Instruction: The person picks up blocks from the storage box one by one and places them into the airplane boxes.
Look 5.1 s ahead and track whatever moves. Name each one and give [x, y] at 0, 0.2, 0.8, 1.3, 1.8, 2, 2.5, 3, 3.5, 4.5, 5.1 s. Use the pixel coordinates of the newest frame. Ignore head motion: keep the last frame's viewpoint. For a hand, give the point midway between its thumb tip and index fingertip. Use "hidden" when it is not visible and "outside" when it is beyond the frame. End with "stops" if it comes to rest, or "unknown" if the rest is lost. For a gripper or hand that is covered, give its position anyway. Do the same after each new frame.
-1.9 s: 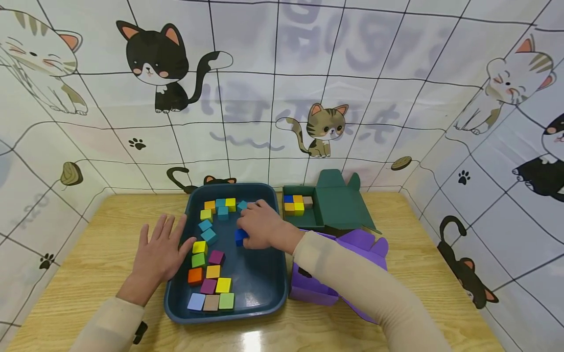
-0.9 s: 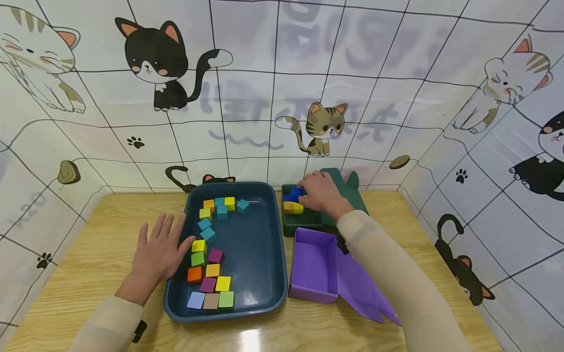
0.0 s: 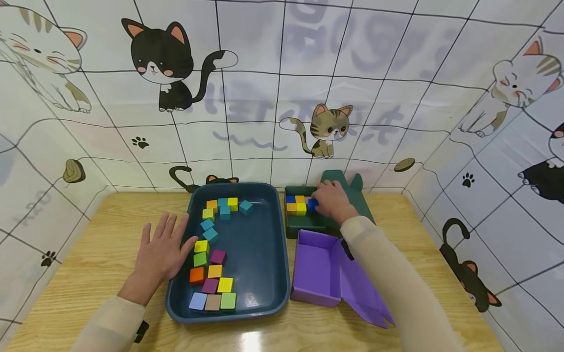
purple cardboard box: [338, 269] [338, 269] [338, 269] [338, 269] [338, 269] [338, 269] [342, 275] [344, 279] stops
right hand: [317, 203] [316, 205] [316, 207] [314, 203] [315, 207] [312, 208] [306, 214] [284, 213] [234, 245] [219, 260] [224, 255]

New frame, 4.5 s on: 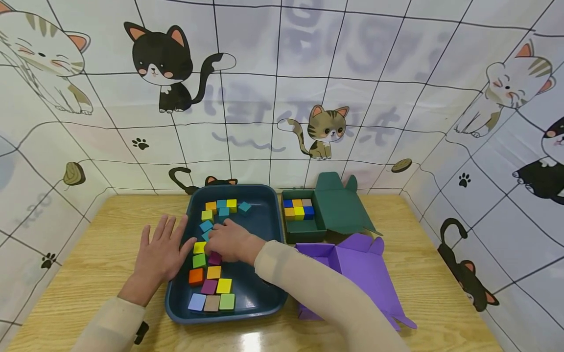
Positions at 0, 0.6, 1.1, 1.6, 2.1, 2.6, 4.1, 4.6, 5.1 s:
purple block: [215, 258] [218, 251] [237, 236] [257, 214] [280, 205] [291, 210] [290, 219] stops
right hand: [218, 260] [222, 254] [241, 237] [262, 216] [285, 206] [295, 211] [296, 220] [288, 208] [253, 223]

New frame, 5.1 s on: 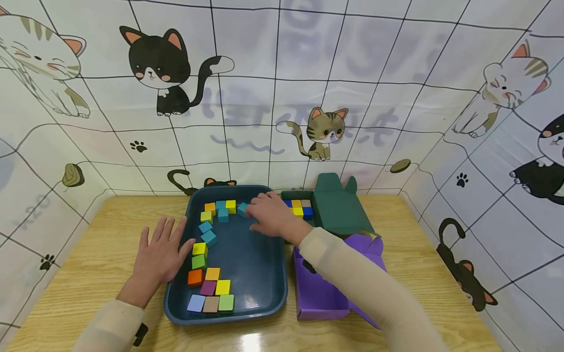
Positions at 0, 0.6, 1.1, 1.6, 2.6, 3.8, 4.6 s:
yellow block: [223, 287] [223, 287] [222, 288] [223, 288] [225, 284] [253, 231] [294, 206]
right hand: [253, 225] [227, 283] [226, 291] [226, 290] [228, 288] [258, 229] [298, 206]

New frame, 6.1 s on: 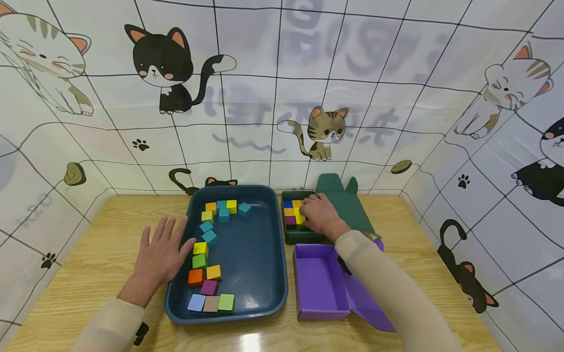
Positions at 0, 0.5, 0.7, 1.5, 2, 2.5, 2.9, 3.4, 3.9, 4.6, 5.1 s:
light green block: [227, 302] [227, 302] [227, 302] [227, 302] [227, 302] [227, 302] [226, 301] [233, 300] [236, 284] [277, 212] [308, 207]
right hand: [306, 220] [304, 220] [301, 214] [262, 227] [238, 264] [229, 302] [228, 307] [234, 304] [237, 288] [280, 216] [309, 210]

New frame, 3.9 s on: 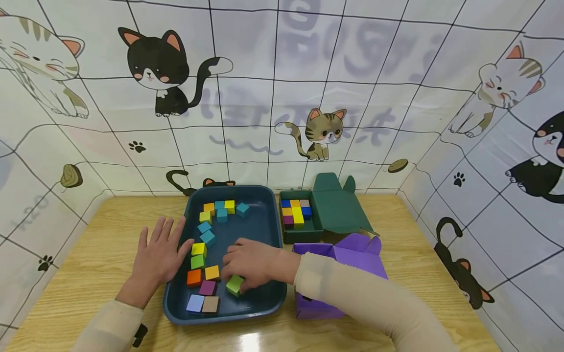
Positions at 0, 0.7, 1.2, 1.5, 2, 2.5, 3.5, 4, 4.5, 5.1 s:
light green block: [235, 285] [275, 213] [306, 207] [311, 211] [310, 218] stops
light orange block: [211, 273] [211, 273] [211, 273] [211, 273] [211, 273] [211, 273] [211, 273] [211, 273] [218, 275] [225, 263]
right hand: [236, 289] [278, 216] [307, 210] [312, 213] [312, 218] [311, 217] [280, 215] [228, 266] [222, 276] [227, 261]

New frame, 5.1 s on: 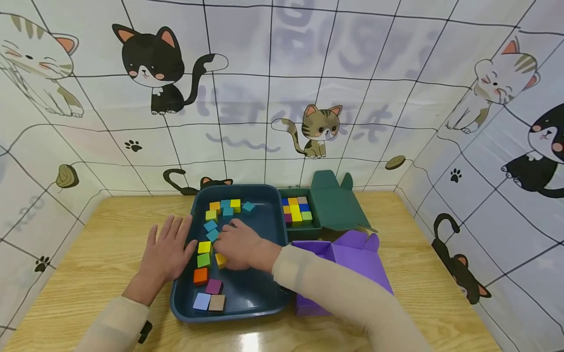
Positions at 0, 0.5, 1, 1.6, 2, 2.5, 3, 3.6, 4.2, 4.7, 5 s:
light orange block: [221, 260] [248, 225] [285, 205] [296, 216] [291, 222] [286, 225] [288, 227] hidden hidden hidden hidden
teal block: [248, 208] [248, 208] [248, 208] [248, 208] [248, 208] [248, 208] [248, 208] [248, 208] [248, 208] [235, 210] [235, 219]
right hand: [225, 259] [254, 225] [289, 207] [298, 218] [293, 224] [296, 227] [288, 220] [253, 215] [245, 211] [244, 214] [243, 221]

